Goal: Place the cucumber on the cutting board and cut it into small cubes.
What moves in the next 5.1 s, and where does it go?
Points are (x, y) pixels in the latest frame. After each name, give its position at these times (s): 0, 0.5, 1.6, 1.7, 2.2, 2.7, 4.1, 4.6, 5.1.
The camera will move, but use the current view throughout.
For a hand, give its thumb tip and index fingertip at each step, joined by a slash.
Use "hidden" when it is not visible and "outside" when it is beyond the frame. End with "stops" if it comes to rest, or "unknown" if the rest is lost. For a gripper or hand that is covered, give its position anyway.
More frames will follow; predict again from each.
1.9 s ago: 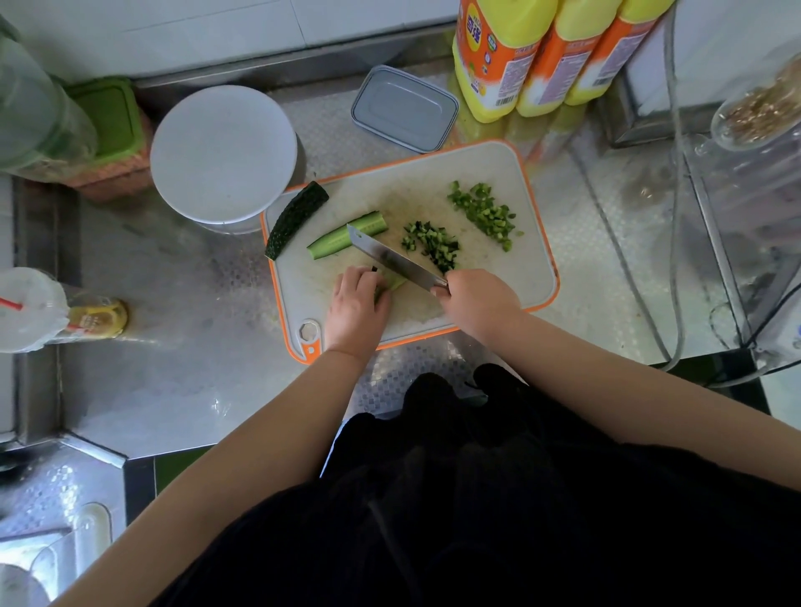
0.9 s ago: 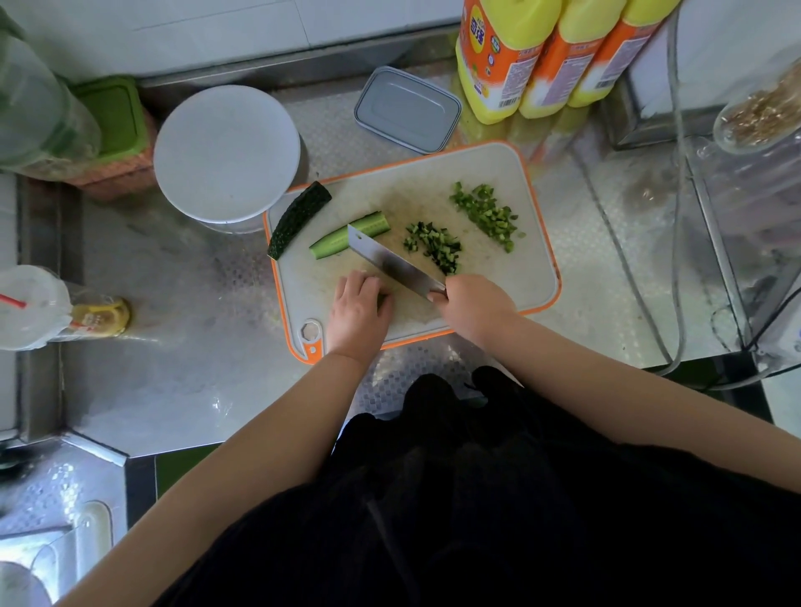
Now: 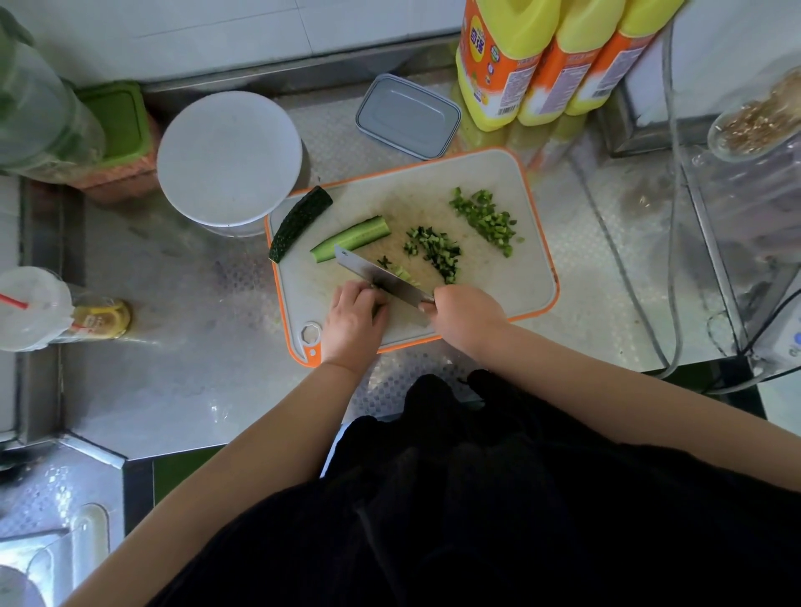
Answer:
kitchen cleaver: (389, 282) (386, 287) (386, 303) (384, 303) (385, 289) (375, 304) (385, 286) (363, 315) (370, 292)
bunch of cucumber strips: (377, 303) (376, 301) (372, 313) (371, 315) (372, 313) (369, 320) (362, 333) stops
left hand: (384, 307)/(378, 306) (381, 314)/(376, 312) (376, 321)/(372, 318) (376, 320)/(370, 317) (375, 322)/(370, 319) (373, 323)/(369, 321) (372, 342)/(355, 324) (368, 335)/(362, 336) (367, 335)/(363, 335)
right hand: (425, 301)/(440, 313) (426, 304)/(447, 320) (430, 319)/(438, 328) (432, 324)/(436, 332) (422, 308)/(441, 323) (417, 324)/(427, 333) (417, 305)/(434, 322) (404, 330)/(418, 338) (402, 311)/(419, 321)

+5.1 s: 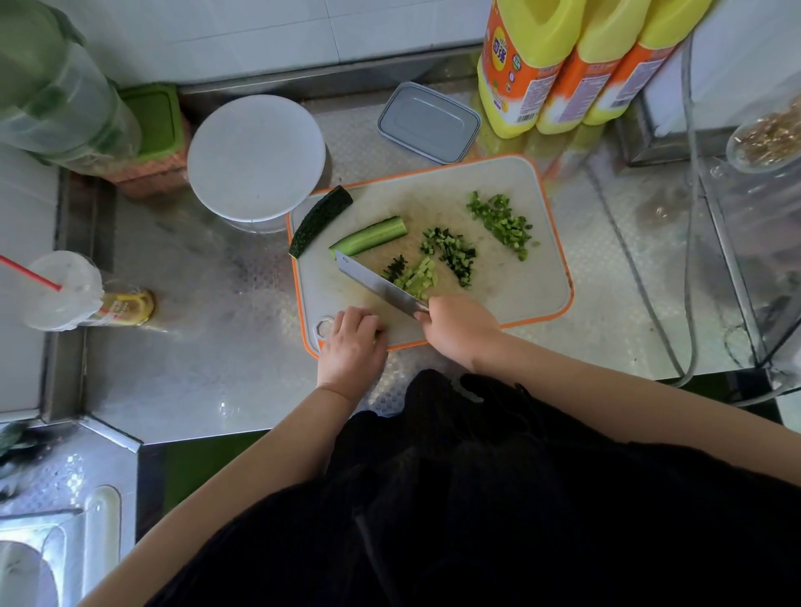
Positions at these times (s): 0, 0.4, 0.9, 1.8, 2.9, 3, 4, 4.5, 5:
kitchen cleaver: (386, 289) (372, 307) (376, 290) (382, 305) (399, 286) (400, 287) (410, 281) (398, 285) (397, 286)
bunch of cucumber strips: (377, 334) (376, 337) (375, 339) (371, 326) (388, 310) stops
left hand: (381, 331)/(377, 332) (381, 337)/(370, 339) (379, 336)/(375, 338) (371, 345)/(362, 321) (378, 326)/(379, 305) (382, 342)/(375, 308) (399, 312)/(376, 296) (395, 312)/(390, 313) (395, 313)/(393, 313)
right hand: (417, 309)/(432, 319) (407, 325)/(422, 336) (408, 314)/(423, 322) (414, 322)/(431, 334) (431, 306)/(452, 325) (432, 306)/(451, 323) (439, 301)/(455, 317) (434, 307)/(452, 322) (429, 311)/(444, 321)

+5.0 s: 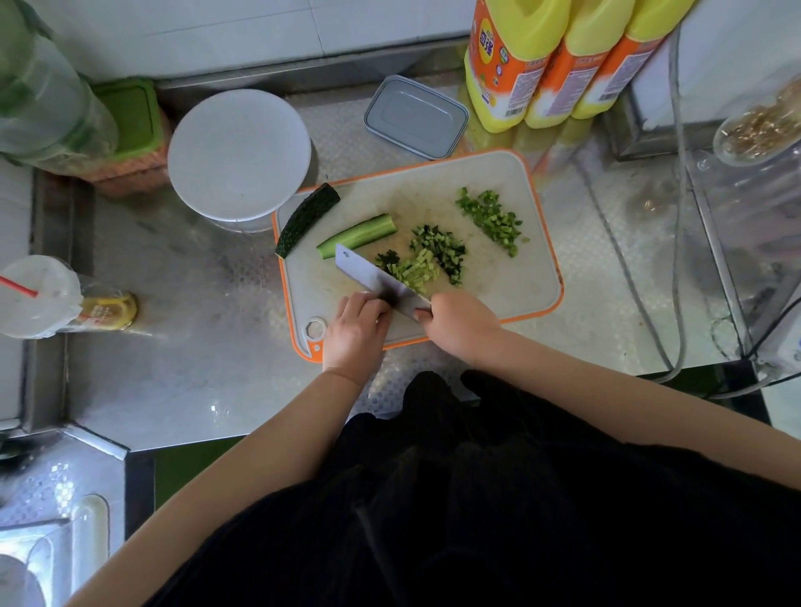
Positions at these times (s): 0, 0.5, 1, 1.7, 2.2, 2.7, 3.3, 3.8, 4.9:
kitchen cleaver: (387, 285) (382, 296) (392, 284) (374, 297) (370, 297) (366, 289) (414, 255) (444, 252) (435, 304)
pile of diced cucumber: (425, 258) (425, 258) (425, 258) (425, 258) (425, 258) (425, 258) (425, 258) (425, 258) (459, 269)
left hand: (385, 313)/(383, 313) (382, 317)/(380, 315) (382, 317)/(379, 315) (379, 317)/(377, 320) (373, 320)/(373, 320) (370, 319)/(372, 320) (378, 320)/(382, 293) (368, 301)/(398, 255) (400, 294)/(407, 267)
right hand: (420, 310)/(435, 319) (419, 315)/(434, 328) (422, 306)/(438, 319) (410, 322)/(425, 332) (405, 318)/(421, 328) (398, 317)/(418, 328) (431, 291)/(459, 311) (466, 289)/(492, 314) (459, 319)/(474, 302)

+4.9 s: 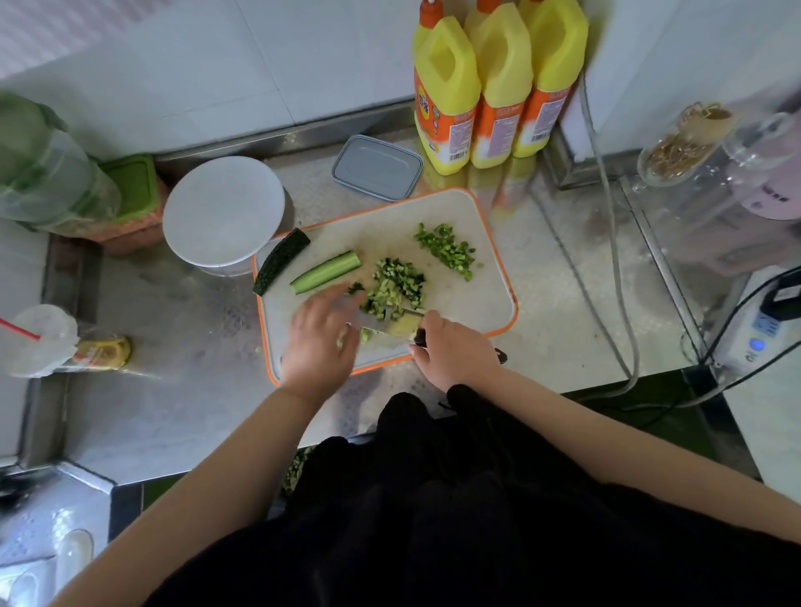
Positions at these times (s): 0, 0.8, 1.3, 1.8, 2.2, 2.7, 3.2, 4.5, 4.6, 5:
kitchen cleaver: (390, 325) (438, 324) (455, 296) (429, 279) (416, 282) (390, 292) (353, 341) (391, 294) (394, 286) (395, 280)
halved cucumber piece: (325, 272) (325, 272) (325, 272) (325, 272) (325, 272) (325, 272) (325, 272) (329, 275) (330, 277) (345, 337)
pile of diced cucumber: (394, 289) (403, 282) (399, 296) (391, 294) (374, 302) (357, 298) (357, 298) (387, 273) (382, 278) (382, 278)
left hand: (353, 318)/(361, 293) (391, 305)/(390, 281) (369, 275)/(380, 279) (369, 296)/(378, 292) (347, 306)/(369, 295) (339, 305)/(343, 303) (295, 291)/(288, 287) (323, 277)/(321, 268) (317, 280)/(320, 272) (337, 354)/(338, 336)
right hand: (412, 338)/(427, 322) (463, 363)/(480, 347) (478, 328)/(498, 323) (458, 308)/(468, 315) (453, 301)/(462, 332) (423, 305)/(443, 331) (391, 346)/(411, 354) (415, 315)/(431, 335) (416, 311)/(433, 332) (417, 304)/(444, 317)

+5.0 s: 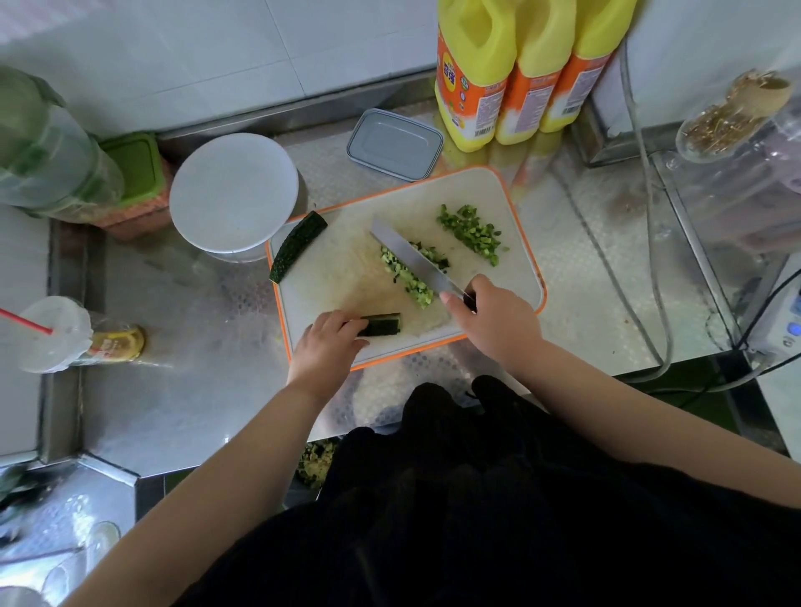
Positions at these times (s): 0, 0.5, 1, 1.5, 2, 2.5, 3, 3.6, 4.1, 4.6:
kitchen cleaver: (423, 267) (439, 302) (473, 292) (460, 245) (437, 244) (372, 283) (371, 311) (371, 309) (371, 288) (370, 300)
left hand: (360, 343)/(360, 325) (428, 310)/(427, 279) (407, 269)/(399, 245) (380, 267)/(403, 231) (380, 263)/(411, 240) (363, 333)/(351, 320) (370, 341)/(360, 333) (369, 333)/(365, 329) (370, 318)/(371, 318) (372, 320)/(372, 317)
right hand: (447, 291)/(474, 304) (452, 329)/(474, 313) (504, 333)/(526, 320) (494, 291)/(505, 282) (471, 282)/(481, 274) (407, 296)/(432, 303) (410, 318)/(431, 323) (405, 324)/(426, 330) (409, 309)/(429, 321) (411, 313)/(422, 322)

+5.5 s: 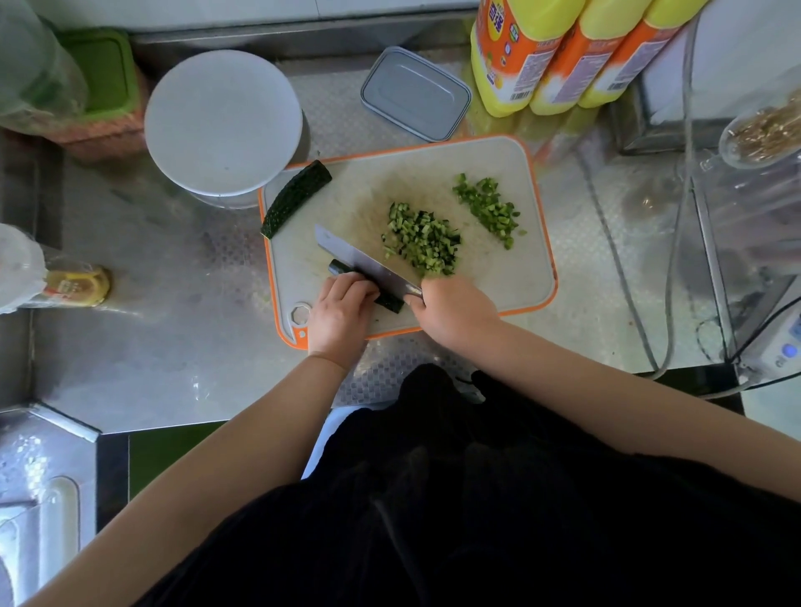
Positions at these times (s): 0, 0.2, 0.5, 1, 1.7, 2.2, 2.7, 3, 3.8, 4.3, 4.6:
kitchen cleaver: (372, 267) (373, 274) (367, 271) (375, 261) (364, 270) (371, 259) (362, 270) (360, 268) (360, 275) (362, 270) (389, 299)
halved cucumber piece: (369, 285) (370, 285) (369, 286) (369, 287) (368, 289) (368, 288) (368, 290) (367, 291) (366, 290) (366, 289) (384, 303)
left hand: (368, 294)/(369, 291) (369, 293)/(369, 291) (368, 294)/(369, 292) (366, 293)/(365, 289) (360, 295)/(363, 292) (361, 294)/(365, 292) (358, 297)/(362, 292) (356, 296)/(361, 292) (356, 296)/(361, 293) (357, 290)/(356, 287) (395, 263)/(375, 268)
right hand: (409, 291)/(426, 302) (412, 294)/(427, 305) (421, 297)/(423, 304) (407, 292)/(429, 306) (407, 292)/(421, 300) (400, 293)/(421, 303) (400, 294)/(420, 304) (399, 293)/(416, 303) (399, 300)/(413, 308) (399, 293)/(421, 293) (411, 301)/(419, 285)

